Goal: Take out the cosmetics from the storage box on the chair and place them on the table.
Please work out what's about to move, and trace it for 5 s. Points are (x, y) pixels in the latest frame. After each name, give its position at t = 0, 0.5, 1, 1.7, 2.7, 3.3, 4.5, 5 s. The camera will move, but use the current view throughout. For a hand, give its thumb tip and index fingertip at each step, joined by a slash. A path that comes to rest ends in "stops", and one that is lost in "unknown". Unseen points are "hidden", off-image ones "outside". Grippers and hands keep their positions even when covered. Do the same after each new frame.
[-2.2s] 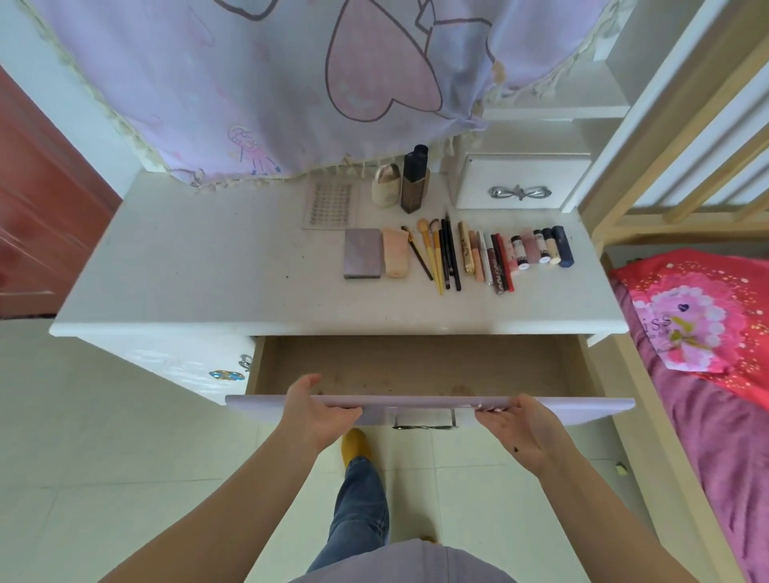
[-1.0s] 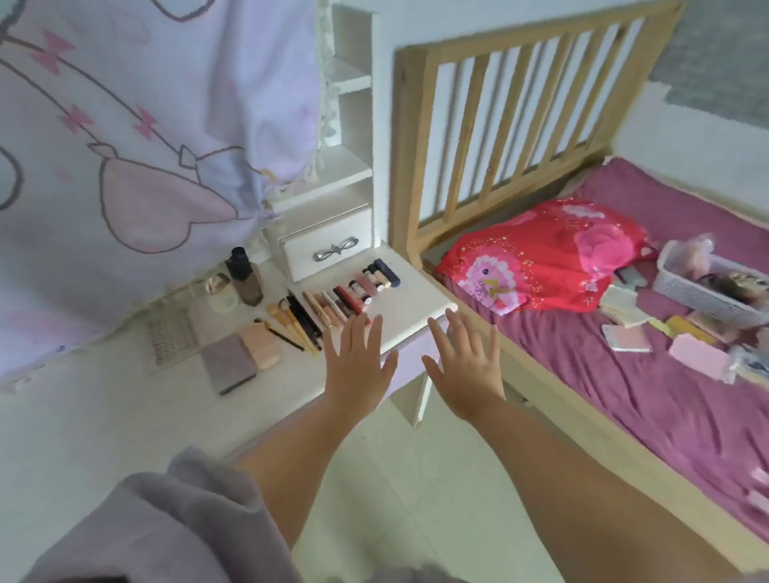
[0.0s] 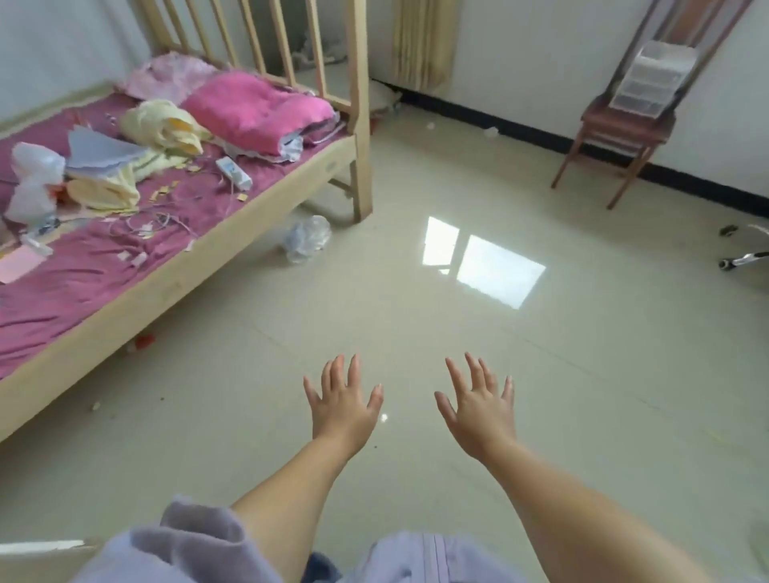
small round white-rimmed compact: hidden hidden hidden hidden (676, 36) (666, 52) (630, 45) (634, 107)
small pink square blush: hidden hidden hidden (662, 59) (662, 59) hidden (624, 51) (607, 104)
small translucent square case: hidden hidden hidden hidden (683, 27) hidden (639, 27) (623, 78)
left hand: (376, 380)/(354, 352) (617, 347)/(599, 315) (661, 215)/(650, 199) (709, 109)/(696, 104) (673, 48)/(667, 50) (654, 63)/(652, 60) (627, 56)/(615, 50) (632, 118)/(618, 117)
right hand: (439, 388)/(451, 353) (665, 382)/(680, 362) (717, 243)/(731, 234) (747, 121)/(750, 119) (696, 42)/(691, 45) (660, 52)/(658, 57) (630, 49)/(626, 44) (613, 99)/(603, 94)

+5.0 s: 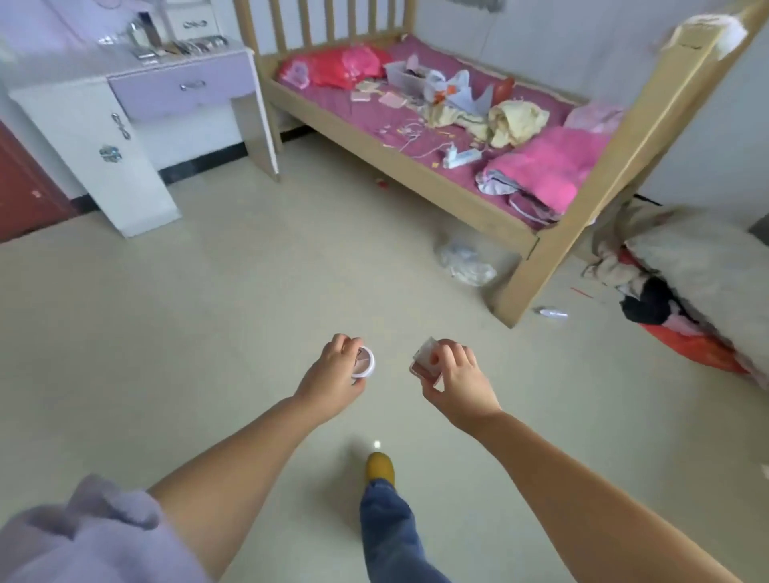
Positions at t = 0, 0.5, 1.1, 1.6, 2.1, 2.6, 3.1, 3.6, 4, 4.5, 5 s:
small round white-rimmed compact: (363, 362) (241, 232) (153, 124) (120, 66) (75, 48) (85, 39) (92, 51) (89, 50) (89, 50) (89, 50) hidden
small pink square blush: (422, 371) (297, 224) (207, 130) (164, 73) (109, 54) (108, 46) (114, 56) (107, 47) (107, 47) (107, 47) hidden
small translucent square case: (428, 355) (289, 195) (193, 101) (151, 48) (95, 30) (93, 22) (100, 33) (90, 35) (91, 37) (83, 37) hidden
left hand: (357, 374)/(360, 346) (243, 248)/(236, 230) (159, 140)/(152, 129) (129, 82)/(120, 73) (84, 60)/(76, 54) (94, 50)/(89, 47) (103, 67)/(90, 58) (87, 63)/(80, 66) (93, 72)/(84, 69) (119, 39)/(125, 37) (180, 100)/(194, 102)
right hand: (427, 378)/(436, 358) (299, 222)/(303, 211) (210, 129)/(212, 121) (167, 74)/(168, 67) (112, 56)/(113, 50) (109, 48)/(112, 45) (114, 59)/(122, 57) (111, 63)/(112, 59) (114, 64)/(116, 61) (142, 46)/(154, 45) (178, 115)/(196, 120)

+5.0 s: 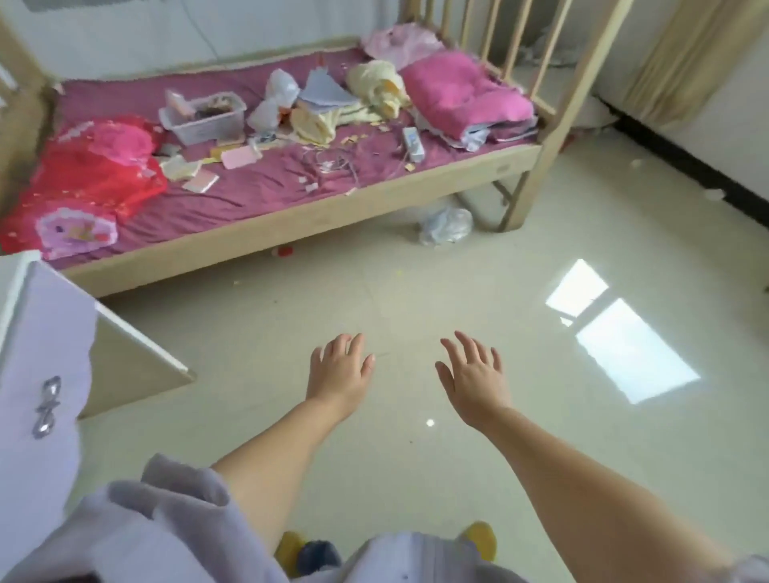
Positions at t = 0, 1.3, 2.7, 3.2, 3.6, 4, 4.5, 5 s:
left hand: (369, 354)/(361, 336) outside outside outside outside outside outside outside
right hand: (441, 362)/(444, 340) outside outside outside outside outside outside outside

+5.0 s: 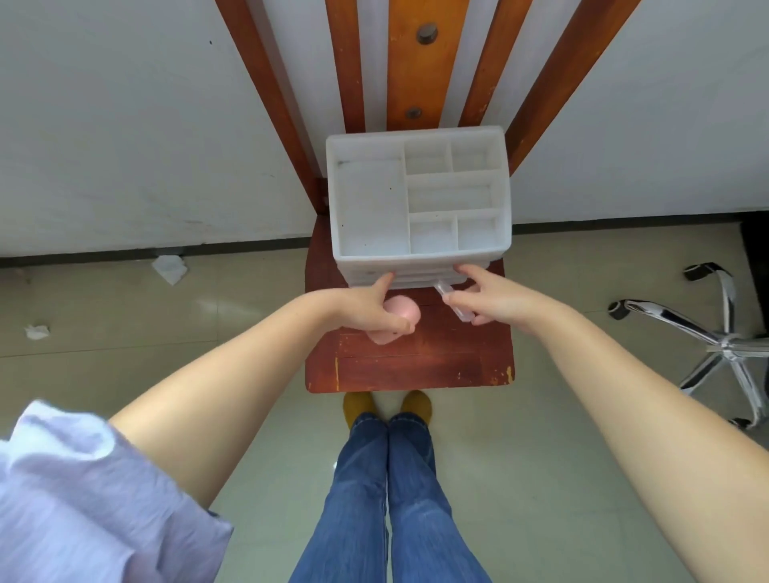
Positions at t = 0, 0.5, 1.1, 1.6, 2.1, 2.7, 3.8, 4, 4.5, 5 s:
rounded pink compact: (398, 316) (334, 359) outside outside hidden hidden hidden hidden hidden hidden
clear-cased mauve blush: (454, 301) (380, 320) outside outside hidden hidden hidden hidden hidden hidden
left hand: (415, 328)/(390, 271) (346, 386)/(325, 319) outside outside unknown
right hand: (442, 295)/(451, 263) (380, 337)/(375, 292) outside outside unknown

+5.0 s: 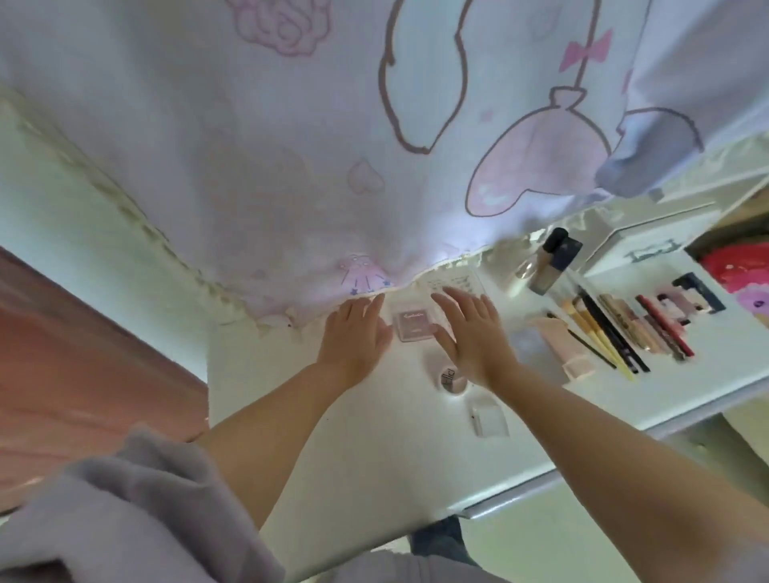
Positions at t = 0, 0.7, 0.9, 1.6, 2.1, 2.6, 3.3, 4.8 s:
left hand: (387, 324)/(376, 291) outside outside unknown
right hand: (435, 326)/(437, 295) outside outside unknown

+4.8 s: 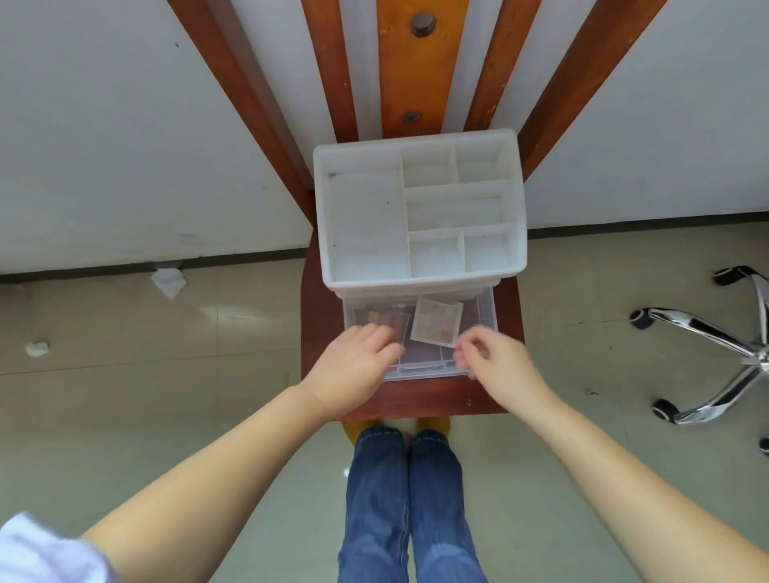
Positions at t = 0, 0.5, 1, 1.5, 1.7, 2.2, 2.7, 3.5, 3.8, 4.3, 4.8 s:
brown eyeshadow palette: (387, 325) (399, 336) (393, 415) (375, 348) (341, 374) outside outside hidden hidden hidden hidden
frosted white square palette: (436, 322) (435, 322) (457, 395) (437, 330) (394, 356) outside outside hidden hidden hidden hidden
clear plastic bottom drawer: (421, 349) (421, 349) (424, 338) (420, 304) (424, 311) (424, 311) hidden hidden hidden hidden hidden
left hand: (378, 357)/(397, 339) (390, 347)/(406, 297) (404, 428)/(387, 376) (381, 365)/(373, 307) (349, 393)/(336, 331) outside outside unknown
right hand: (463, 344)/(451, 348) (437, 342)/(437, 304) (456, 418)/(451, 368) (437, 350)/(441, 305) (399, 375)/(395, 327) outside/(243, 560) outside unknown

